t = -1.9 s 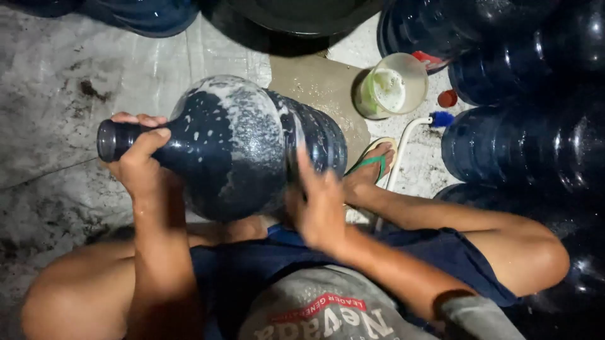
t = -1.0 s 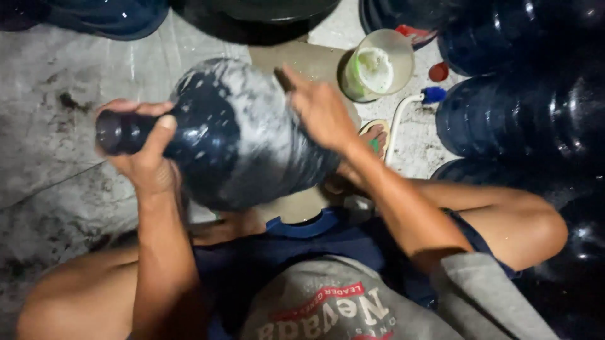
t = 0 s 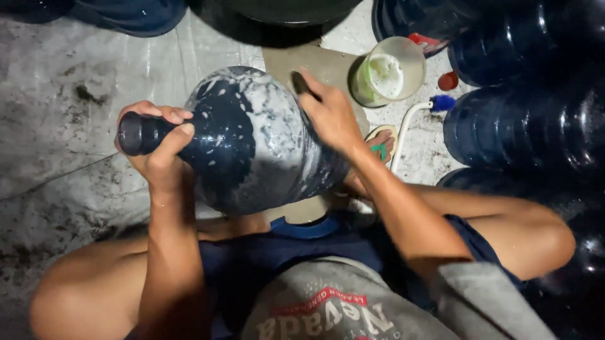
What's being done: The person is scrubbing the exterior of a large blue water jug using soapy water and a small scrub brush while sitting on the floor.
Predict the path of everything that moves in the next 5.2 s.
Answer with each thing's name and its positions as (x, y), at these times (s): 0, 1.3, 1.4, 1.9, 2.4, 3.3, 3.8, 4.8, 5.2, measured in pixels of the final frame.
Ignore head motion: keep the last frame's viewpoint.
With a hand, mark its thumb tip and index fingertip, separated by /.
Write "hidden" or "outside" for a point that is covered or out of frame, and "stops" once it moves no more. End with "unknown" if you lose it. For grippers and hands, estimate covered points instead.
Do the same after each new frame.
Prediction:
large soapy blue water jug: (253, 140) (242, 128) (242, 129) (243, 126) (239, 126) (238, 125) (232, 122) (230, 135) (237, 120)
small dark scrub brush: (301, 87) (314, 127) (311, 142) (319, 130) (301, 127) (312, 112) (307, 134) (298, 130) (313, 157)
left hand: (196, 123)/(156, 115) (168, 120)/(142, 119) (168, 122)/(141, 119) (185, 141)/(148, 118) (162, 114)/(131, 111) (160, 118)/(132, 116) (148, 116)/(119, 120) (135, 123)/(107, 152) (155, 122)/(136, 114)
right hand: (302, 98)/(300, 72) (314, 143)/(334, 107) (306, 158)/(327, 122) (319, 142)/(334, 108) (306, 156)/(315, 105) (309, 126)/(323, 91) (304, 146)/(317, 110) (298, 144)/(310, 106) (310, 168)/(326, 135)

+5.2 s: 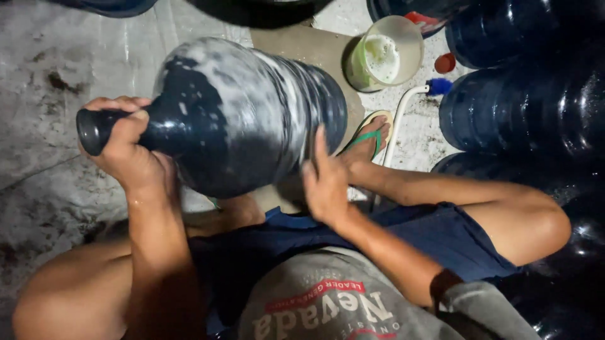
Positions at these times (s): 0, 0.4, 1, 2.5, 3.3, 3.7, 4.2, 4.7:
large soapy blue water jug: (230, 116) (231, 117) (249, 133) (221, 115) (243, 97) (230, 114) (238, 118) (226, 112)
small dark scrub brush: (310, 151) (302, 73) (299, 73) (313, 92) (321, 113) (301, 67) (305, 68) (303, 87)
left hand: (142, 121)/(120, 113) (140, 123)/(118, 116) (165, 136)/(146, 117) (113, 123)/(99, 128) (182, 128)/(146, 111) (150, 128)/(126, 108) (160, 132)/(139, 107) (133, 130)/(114, 115)
right hand: (308, 163)/(323, 128) (303, 78)/(304, 48) (299, 71)/(299, 82) (311, 100)/(322, 68) (323, 121)/(334, 89) (304, 69)/(302, 44) (306, 70)/(305, 45) (301, 102)/(310, 63)

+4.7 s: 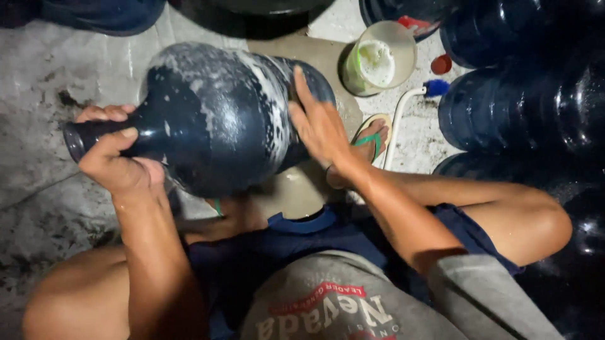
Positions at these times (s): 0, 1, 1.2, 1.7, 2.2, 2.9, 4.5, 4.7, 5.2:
large soapy blue water jug: (217, 118) (215, 123) (216, 135) (228, 126) (206, 108) (220, 119) (222, 105) stops
small dark scrub brush: (293, 91) (292, 88) (300, 146) (306, 85) (299, 101) (296, 75) (377, 64) (375, 58) (303, 125)
left hand: (126, 138)/(109, 124) (133, 144)/(112, 126) (125, 142)/(106, 137) (168, 130)/(139, 118) (112, 127)/(92, 130) (134, 134)/(108, 129) (140, 121)/(99, 101) (162, 126)/(125, 110) (159, 136)/(131, 119)
right hand: (291, 106)/(300, 67) (290, 99)/(293, 67) (295, 161)/(312, 125) (309, 89)/(308, 67) (291, 110)/(313, 75) (290, 84)/(300, 47) (372, 71)/(372, 71) (370, 72)/(384, 40) (301, 137)/(310, 108)

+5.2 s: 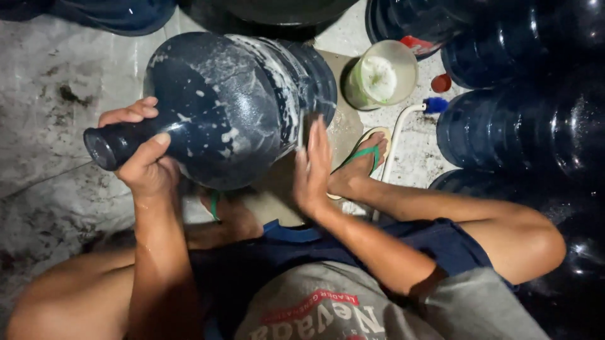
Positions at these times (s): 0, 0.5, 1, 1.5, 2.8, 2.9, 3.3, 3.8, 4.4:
large soapy blue water jug: (227, 109) (224, 109) (220, 119) (217, 122) (222, 129) (219, 128) (217, 130) (233, 143) (226, 144)
small dark scrub brush: (305, 137) (318, 107) (303, 126) (318, 99) (329, 99) (314, 105) (313, 114) (312, 99) (319, 127)
left hand: (163, 140)/(137, 121) (139, 118)/(106, 122) (132, 135)/(102, 134) (115, 119)/(96, 139) (135, 134)/(105, 137) (132, 135)/(102, 137) (122, 131)/(96, 147) (155, 143)/(123, 138) (132, 140)/(105, 143)
right hand: (302, 148)/(313, 121) (317, 124)/(325, 96) (305, 144)/(313, 116) (315, 117)/(325, 89) (327, 115)/(338, 94) (320, 119)/(330, 94) (315, 137)/(323, 112) (319, 113)/(315, 98) (319, 138)/(322, 115)

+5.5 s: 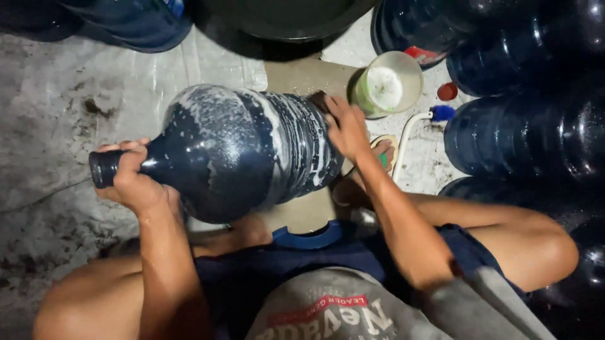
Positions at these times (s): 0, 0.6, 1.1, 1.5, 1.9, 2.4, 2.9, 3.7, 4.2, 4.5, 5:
large soapy blue water jug: (234, 153) (242, 149) (249, 172) (245, 171) (252, 180) (249, 180) (262, 155) (267, 107) (317, 79) (302, 119) (313, 143)
small dark scrub brush: (321, 104) (344, 117) (304, 122) (328, 141) (302, 130) (309, 133) (365, 151) (389, 75) (289, 75) (271, 152) (318, 121)
left hand: (143, 152)/(124, 155) (133, 146)/(105, 128) (151, 149)/(127, 146) (155, 162)/(130, 156) (163, 167)/(138, 159) (172, 161)/(138, 152) (167, 162)/(132, 145) (167, 153)/(161, 154) (203, 125)/(205, 135) (190, 100)/(191, 69) (322, 192)/(267, 83)
right hand: (327, 114)/(326, 97) (351, 133)/(349, 114) (318, 127)/(305, 116) (332, 156)/(336, 137) (312, 136)/(301, 127) (311, 145)/(304, 128) (363, 132)/(370, 133) (396, 105)/(397, 66) (320, 118)/(291, 73) (315, 176)/(282, 146) (354, 160)/(333, 115)

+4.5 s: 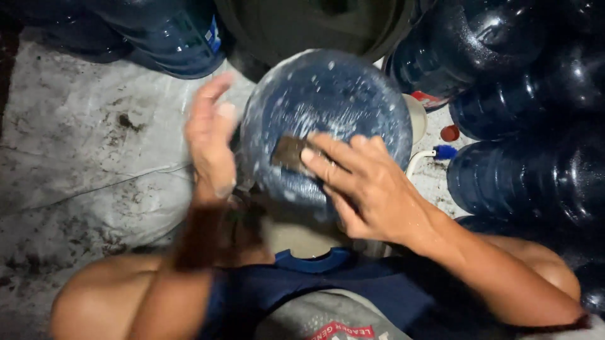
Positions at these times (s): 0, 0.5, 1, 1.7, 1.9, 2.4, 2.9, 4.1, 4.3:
large soapy blue water jug: (326, 132) (333, 154) (334, 150) (331, 147) (337, 141) (346, 145) (350, 135) (343, 120) (344, 118)
small dark scrub brush: (298, 157) (339, 136) (315, 115) (315, 177) (392, 81) (344, 193) (379, 80) (338, 180) (365, 88)
left hand: (230, 111)/(233, 87) (336, 198)/(300, 102) (338, 201)/(270, 90) (326, 196)/(271, 95) (332, 184)/(275, 90) (315, 150)/(288, 87) (293, 125)/(302, 80) (286, 122)/(286, 74) (302, 125)/(290, 77)
right hand: (332, 183)/(308, 151) (367, 171)/(351, 132) (346, 122)/(335, 117) (373, 189)/(330, 150) (415, 137)/(389, 92) (383, 204)/(350, 174) (396, 132)/(371, 93) (372, 172)/(341, 149) (395, 122)/(372, 88)

